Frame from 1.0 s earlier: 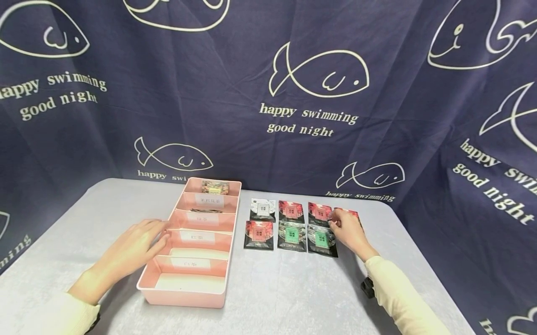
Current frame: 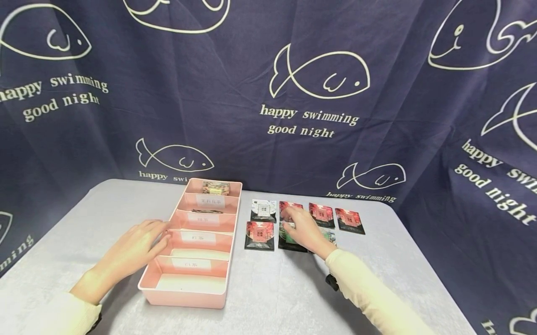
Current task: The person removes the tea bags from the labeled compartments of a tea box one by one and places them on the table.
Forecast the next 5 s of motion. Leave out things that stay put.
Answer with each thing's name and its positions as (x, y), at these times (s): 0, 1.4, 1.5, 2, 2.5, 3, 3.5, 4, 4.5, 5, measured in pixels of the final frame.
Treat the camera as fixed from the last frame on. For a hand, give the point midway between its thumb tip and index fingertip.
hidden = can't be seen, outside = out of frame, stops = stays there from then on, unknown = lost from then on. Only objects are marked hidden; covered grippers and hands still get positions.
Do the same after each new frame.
green and black tea bag: (204, 211) (204, 211) (204, 211) (204, 211) (205, 210) (206, 209) (208, 203) (213, 200) (217, 193) (228, 193)
right hand: (286, 221) (225, 211) (224, 211) (218, 213) (217, 213) (218, 211) (223, 203) (227, 195) (232, 184) (242, 184)

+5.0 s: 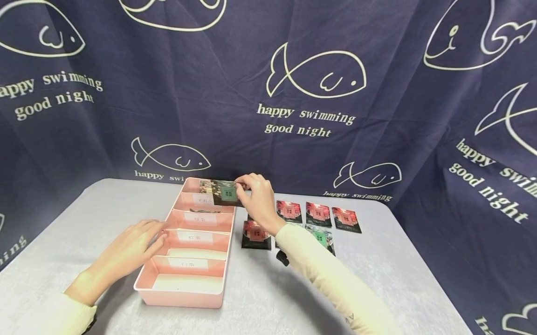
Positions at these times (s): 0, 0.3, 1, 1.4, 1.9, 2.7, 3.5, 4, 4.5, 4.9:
green and black tea bag: (226, 193) (243, 195) (289, 219) (310, 224) (339, 228) (357, 241) (352, 243) stops
right hand: (240, 184) (257, 188) (303, 210) (326, 216) (357, 222) (373, 231) (367, 230) (365, 229) (346, 221) (323, 222)

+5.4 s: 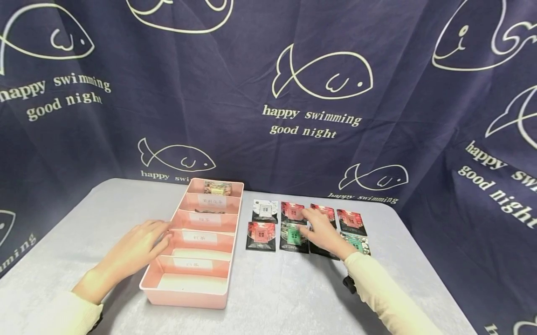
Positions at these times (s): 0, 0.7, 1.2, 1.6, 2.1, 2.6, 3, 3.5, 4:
right hand: (301, 223) (262, 218) (242, 210) (229, 211) (225, 217) (224, 216) (225, 215) (227, 210) (230, 200)

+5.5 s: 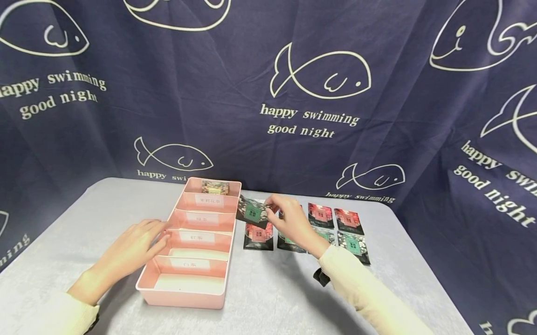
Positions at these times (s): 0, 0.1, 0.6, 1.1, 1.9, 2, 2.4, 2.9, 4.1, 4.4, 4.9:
green and black tea bag: (253, 211) (255, 214) (259, 237) (256, 259) (255, 264) (255, 264) (255, 264) (254, 267) stops
right hand: (271, 209) (273, 212) (276, 233) (273, 252) (271, 253) (270, 253) (269, 251) (268, 255) (269, 241) (263, 231) (254, 209)

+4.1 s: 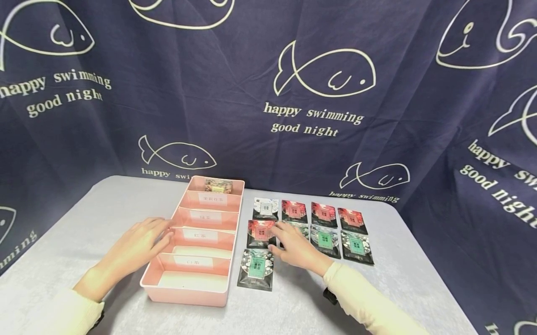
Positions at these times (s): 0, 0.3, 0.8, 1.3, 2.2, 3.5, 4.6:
right hand: (272, 240) (266, 230) (257, 208) (245, 195) (234, 187) (234, 185) (230, 190)

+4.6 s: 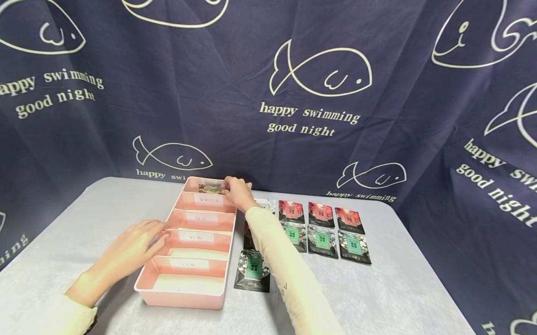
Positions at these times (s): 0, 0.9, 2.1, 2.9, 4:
yellow and brown tea bag: (211, 188) (212, 186) (233, 190) (272, 229) (295, 268)
right hand: (227, 191) (229, 182) (252, 182) (292, 221) (316, 258)

